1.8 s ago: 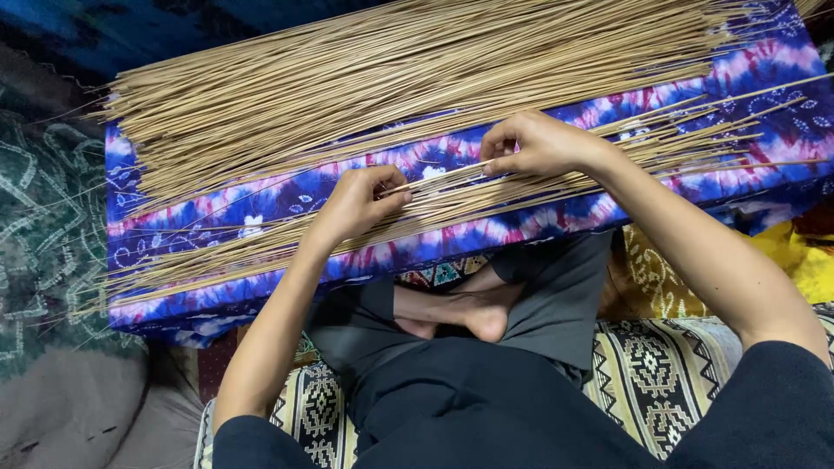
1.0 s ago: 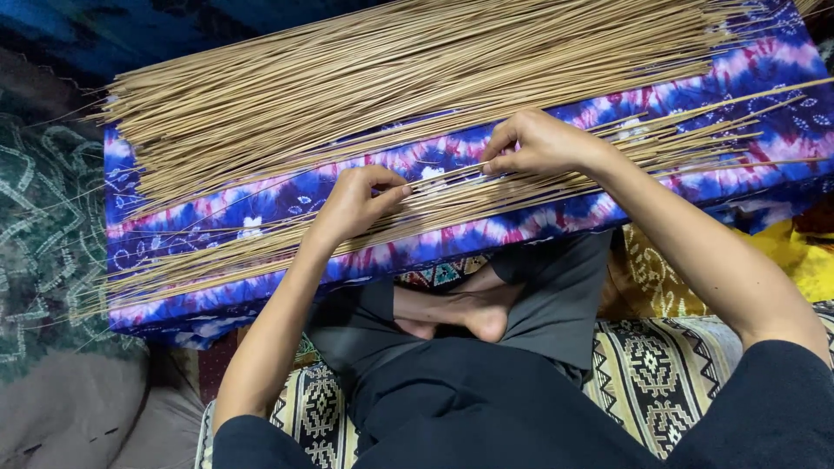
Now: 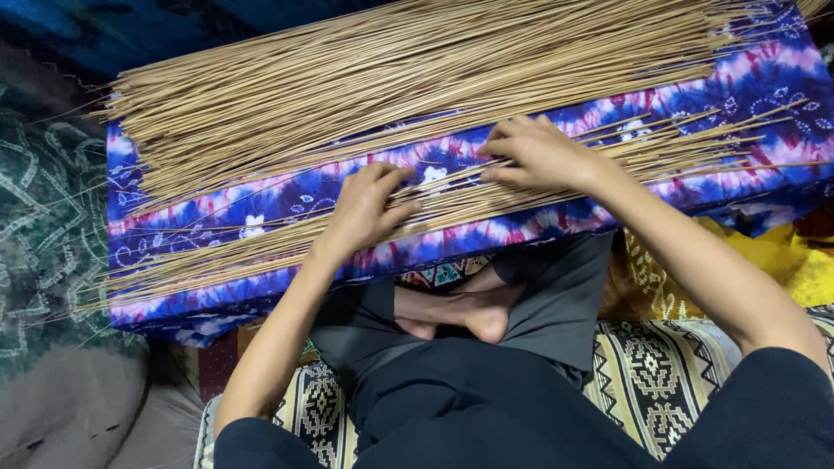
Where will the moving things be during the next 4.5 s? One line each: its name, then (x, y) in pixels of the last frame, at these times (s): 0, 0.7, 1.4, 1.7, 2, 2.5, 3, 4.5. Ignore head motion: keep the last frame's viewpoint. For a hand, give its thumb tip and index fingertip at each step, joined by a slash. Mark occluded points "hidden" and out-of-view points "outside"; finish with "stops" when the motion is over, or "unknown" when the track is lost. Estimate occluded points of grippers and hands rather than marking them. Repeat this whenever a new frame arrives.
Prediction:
left hand: (416, 208)/(414, 173) (422, 222)/(425, 202) (414, 212)/(413, 194) (415, 191)/(420, 172) (442, 129)/(449, 103) (357, 165)/(361, 161) (430, 157)/(429, 159) (409, 152)/(409, 152)
right hand: (485, 180)/(486, 161) (518, 201)/(520, 185) (524, 127)/(526, 123) (528, 97)/(530, 94) (477, 107)/(479, 101) (532, 125)/(535, 126) (508, 134)/(515, 139) (485, 137)/(481, 133)

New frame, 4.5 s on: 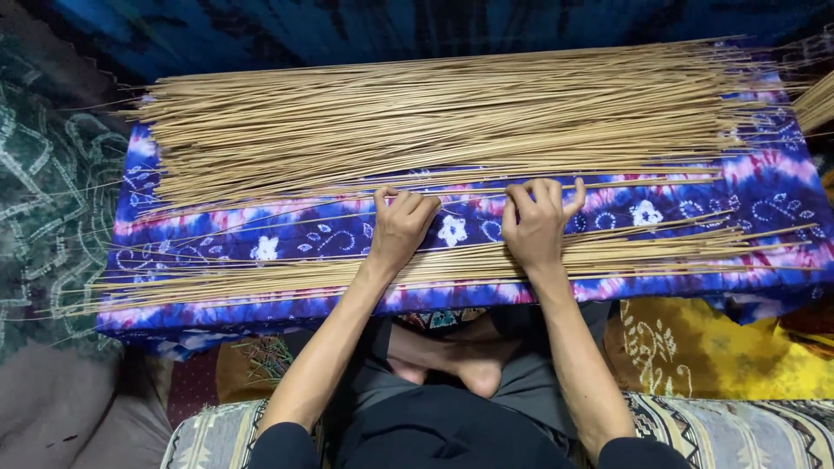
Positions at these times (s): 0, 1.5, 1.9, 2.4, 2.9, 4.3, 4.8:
left hand: (437, 204)/(437, 204) (436, 207)/(437, 206) (434, 206)/(434, 206) (433, 208)/(434, 207) (434, 212)/(434, 213) (412, 192)/(413, 188) (439, 210)/(442, 207)
right hand: (511, 200)/(508, 196) (464, 204)/(461, 202) (474, 206)/(467, 204) (471, 207)/(470, 208) (455, 212)/(456, 211) (490, 198)/(488, 199) (465, 207)/(461, 208)

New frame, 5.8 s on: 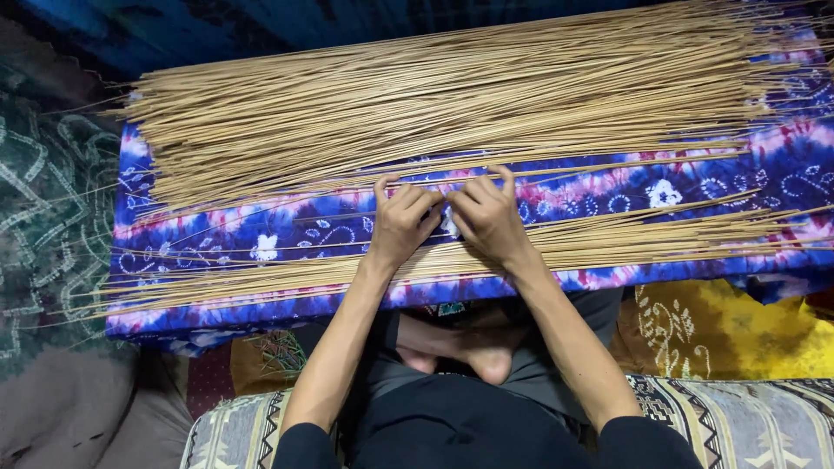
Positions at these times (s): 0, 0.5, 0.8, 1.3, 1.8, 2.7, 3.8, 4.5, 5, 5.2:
left hand: (439, 202)/(442, 201) (436, 202)/(439, 201) (432, 202)/(436, 201) (320, 216)/(323, 212) (202, 192)/(217, 209) (375, 204)/(379, 202) (276, 232)/(278, 229) (415, 213)/(422, 210) (428, 218)/(427, 216) (422, 214)/(422, 212)
right hand: (453, 205)/(451, 202) (455, 204)/(454, 200) (451, 203)/(450, 202) (455, 200)/(457, 201) (456, 199)/(457, 201) (455, 198)/(455, 198) (453, 199)/(454, 202) (485, 198)/(488, 199) (641, 177)/(645, 178) (677, 162)/(670, 177)

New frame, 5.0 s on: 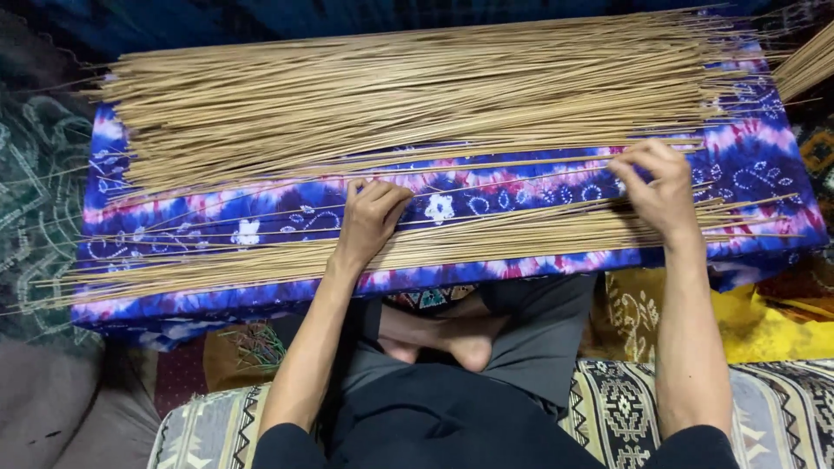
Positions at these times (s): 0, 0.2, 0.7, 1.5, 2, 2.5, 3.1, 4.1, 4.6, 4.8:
small bundle of thin tan sticks: (440, 245) (440, 245) (440, 245) (451, 242) (449, 240) (431, 281) (425, 255) (376, 215) (384, 230) (386, 224)
single thin tan stick: (434, 191) (432, 187) (443, 222) hidden hidden hidden hidden hidden hidden hidden
left hand: (412, 200)/(411, 197) (407, 196)/(407, 193) (406, 199)/(413, 194) (448, 259)/(442, 222) (454, 247)/(450, 234) (445, 285)/(445, 272) (424, 272)/(417, 256) (531, 222)/(522, 206) (555, 219)/(554, 208) (556, 216)/(557, 200)
right hand: (610, 163)/(614, 164) (642, 148)/(636, 163) (581, 197)/(582, 196) (778, 202)/(787, 189) (685, 199)/(701, 191) (515, 286)/(511, 246) (593, 246)/(594, 228) (707, 161)/(630, 135) (576, 226)/(571, 186) (574, 228)/(571, 180)

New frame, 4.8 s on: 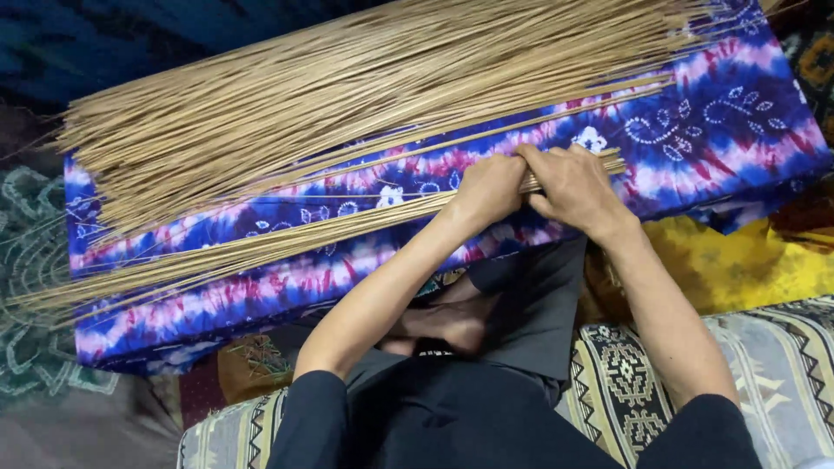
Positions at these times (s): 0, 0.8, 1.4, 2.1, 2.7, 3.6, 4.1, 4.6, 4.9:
left hand: (517, 190)/(516, 172) (423, 209)/(400, 195) (396, 230)/(401, 203) (393, 226)/(394, 198) (381, 232)/(388, 192) (422, 225)/(413, 193) stops
right hand: (536, 199)/(522, 149) (595, 100)/(598, 121) (490, 176)/(491, 165) (553, 151)/(554, 152) (523, 169)/(522, 165) (610, 136)/(614, 138) (579, 155)/(583, 152) (586, 155)/(584, 152) (605, 156)/(603, 152)

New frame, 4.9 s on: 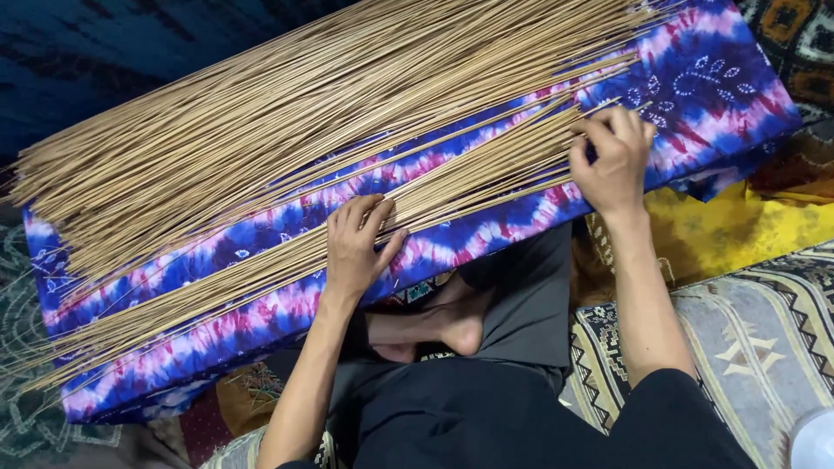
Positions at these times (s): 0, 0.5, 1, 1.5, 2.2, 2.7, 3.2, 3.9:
small bundle of thin tan sticks: (322, 242) (322, 242) (322, 242) (322, 242) (322, 242) (316, 251) (327, 262) (338, 309)
left hand: (404, 231)/(391, 205) (404, 231)/(392, 206) (402, 230)/(390, 204) (402, 231)/(388, 206) (402, 229)/(389, 204) (383, 219)/(378, 201) (427, 280)/(395, 220) (412, 287)/(407, 276)
right hand: (580, 140)/(577, 136) (565, 148)/(570, 143) (509, 161)/(510, 159) (636, 87)/(642, 71) (549, 147)/(552, 142) (498, 176)/(499, 174) (471, 253)/(475, 190) (477, 263)/(479, 248)

